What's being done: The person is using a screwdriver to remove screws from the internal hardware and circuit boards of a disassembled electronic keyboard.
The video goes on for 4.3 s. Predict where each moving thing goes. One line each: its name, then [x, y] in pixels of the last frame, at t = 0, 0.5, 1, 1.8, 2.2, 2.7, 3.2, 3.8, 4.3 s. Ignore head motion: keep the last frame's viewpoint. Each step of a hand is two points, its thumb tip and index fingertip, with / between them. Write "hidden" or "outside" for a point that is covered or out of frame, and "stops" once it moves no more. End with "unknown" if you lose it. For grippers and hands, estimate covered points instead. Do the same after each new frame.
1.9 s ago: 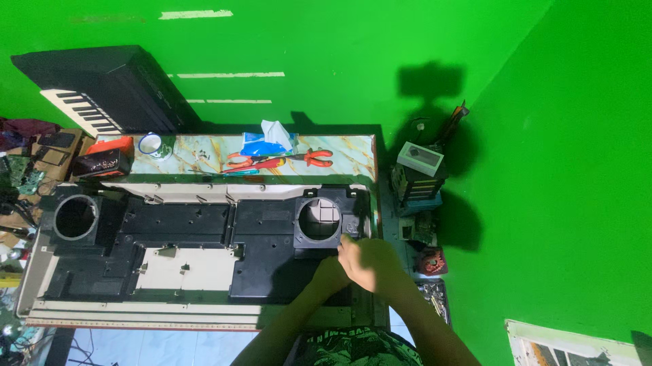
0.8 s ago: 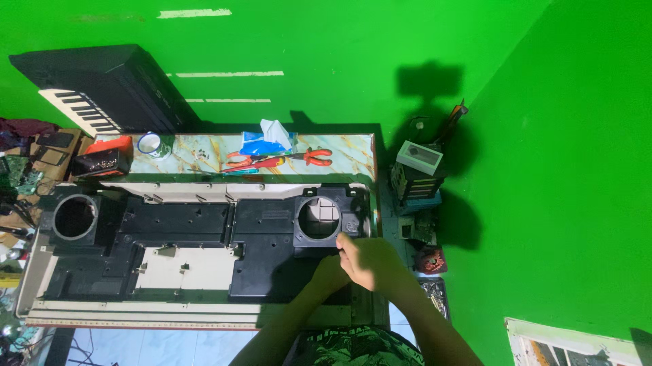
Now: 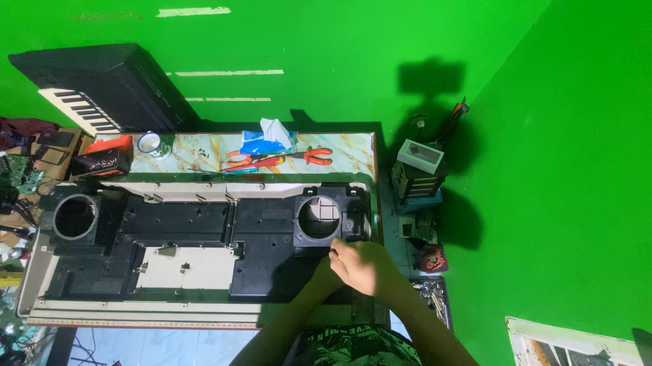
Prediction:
orange and black screwdriver: hidden [345, 250] [339, 254] [343, 251] [342, 241] [346, 223] [332, 234] [312, 256] hidden
left hand: [334, 240]/[336, 234] [349, 247]/[355, 244] [357, 252]/[353, 239] [357, 248]/[365, 243] [347, 238]/[359, 236] [347, 268]/[346, 260] [327, 258]/[326, 253] [310, 267]/[308, 263] [313, 272]/[310, 267]
right hand: [331, 256]/[337, 254] [344, 256]/[349, 246] [338, 259]/[340, 244] [338, 261]/[344, 248] [333, 248]/[343, 239] [335, 227]/[347, 214] [325, 239]/[335, 237] [318, 268]/[315, 256] [319, 270]/[314, 257]

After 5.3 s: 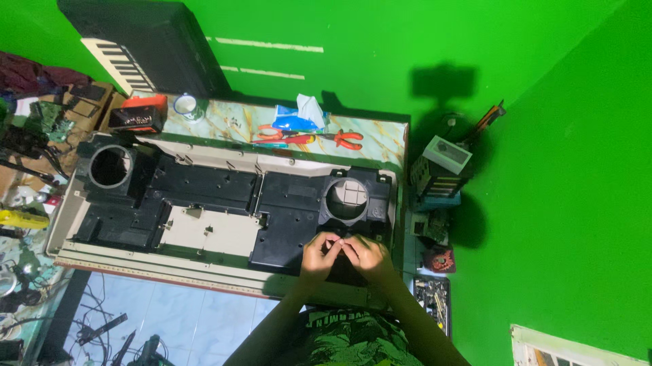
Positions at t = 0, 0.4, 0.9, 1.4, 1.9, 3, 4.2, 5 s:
left hand: [341, 241]/[337, 239] [327, 230]/[324, 216] [293, 224]/[290, 206] [264, 246]/[257, 228] [240, 304]/[227, 286] [52, 303]/[30, 288] outside [25, 144]/[18, 128]
right hand: [343, 246]/[345, 242] [351, 229]/[355, 224] [326, 215]/[330, 210] [299, 238]/[304, 233] [279, 290]/[285, 283] [83, 271]/[88, 263] [11, 176]/[20, 170] [60, 136]/[67, 132]

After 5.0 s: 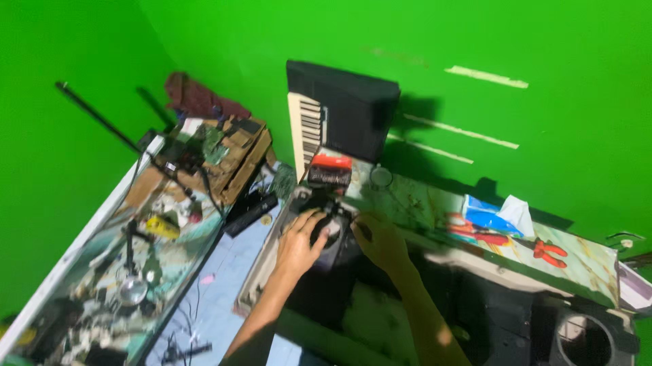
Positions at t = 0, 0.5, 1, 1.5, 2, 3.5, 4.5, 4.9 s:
left hand: [326, 232]/[322, 214] [304, 176]/[303, 161] [316, 175]/[318, 162] [322, 178]/[324, 162] [322, 179]/[324, 166] [331, 195]/[332, 175] outside outside
right hand: [354, 229]/[357, 224] [333, 177]/[336, 171] [334, 189]/[337, 182] [333, 181]/[335, 178] [331, 183]/[334, 180] [357, 206]/[362, 193] outside outside

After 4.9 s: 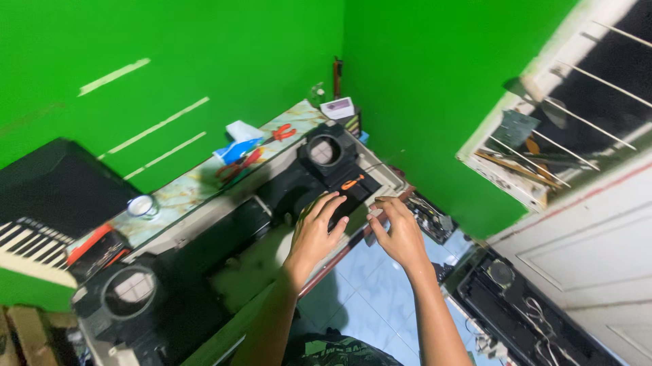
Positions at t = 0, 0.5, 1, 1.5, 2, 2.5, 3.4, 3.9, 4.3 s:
orange and black screwdriver: [351, 184] [351, 184] [351, 184] [351, 184] [351, 184] [351, 184] [340, 177] [350, 148] [359, 134]
left hand: [346, 217]/[342, 197] [374, 203]/[372, 185] [377, 158]/[375, 143] [365, 136]/[360, 121] [344, 121]/[335, 110] [335, 151]/[326, 145] [346, 170]/[337, 162] [356, 145]/[345, 137] [361, 139]/[354, 136]
right hand: [370, 217]/[375, 206] [394, 207]/[398, 196] [391, 155]/[393, 145] [377, 129]/[375, 119] [351, 111]/[347, 103] [340, 144]/[336, 139] [345, 169]/[338, 164] [359, 142]/[349, 134] [367, 131]/[360, 121]

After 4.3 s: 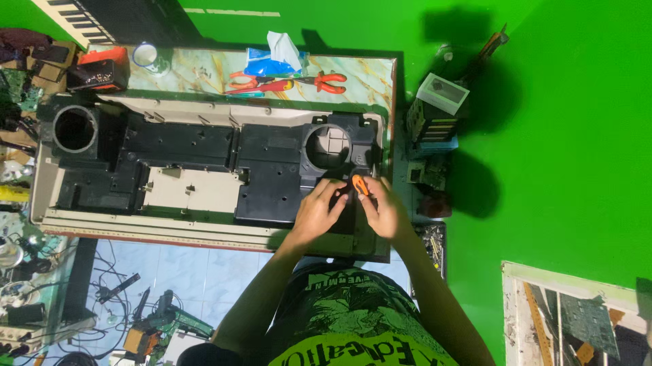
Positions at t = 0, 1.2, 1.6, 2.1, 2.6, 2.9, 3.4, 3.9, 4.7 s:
orange and black screwdriver: [360, 185] [360, 180] [353, 183] [360, 183] [368, 177] [373, 175] stops
left hand: [345, 197]/[343, 184] [350, 186]/[349, 177] [346, 189]/[345, 178] [347, 184]/[348, 172] [350, 175]/[350, 166] [353, 178]/[353, 167] [350, 170]/[351, 162] stops
right hand: [360, 195]/[362, 177] [352, 184]/[358, 171] [342, 187]/[351, 175] [346, 182]/[361, 173] [353, 169]/[361, 164] [355, 167]/[365, 168] [365, 164]/[370, 159] [368, 164]/[375, 163] [367, 161]/[376, 160]

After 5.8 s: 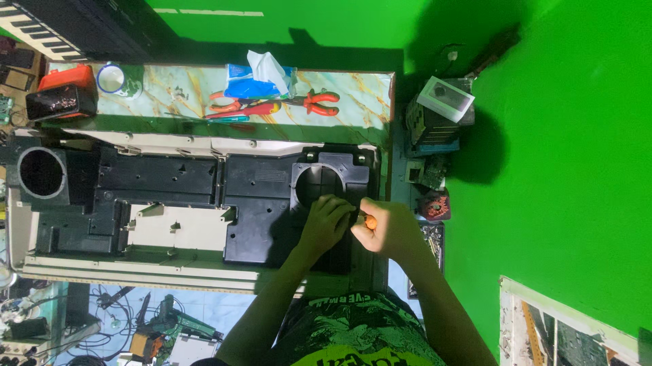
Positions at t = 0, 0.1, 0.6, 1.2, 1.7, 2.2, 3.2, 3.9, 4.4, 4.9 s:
orange and black screwdriver: [370, 222] [366, 223] [360, 219] [355, 216] [352, 218] [352, 217] [351, 215] [353, 215] [347, 216] hidden
right hand: [360, 223]/[367, 216] [356, 224]/[360, 218] [348, 219]/[358, 210] [344, 216]/[355, 209] [342, 218]/[354, 208] [342, 219]/[354, 209] [346, 219]/[358, 216] [336, 220]/[356, 207] [340, 220]/[350, 206] [341, 224]/[344, 210]

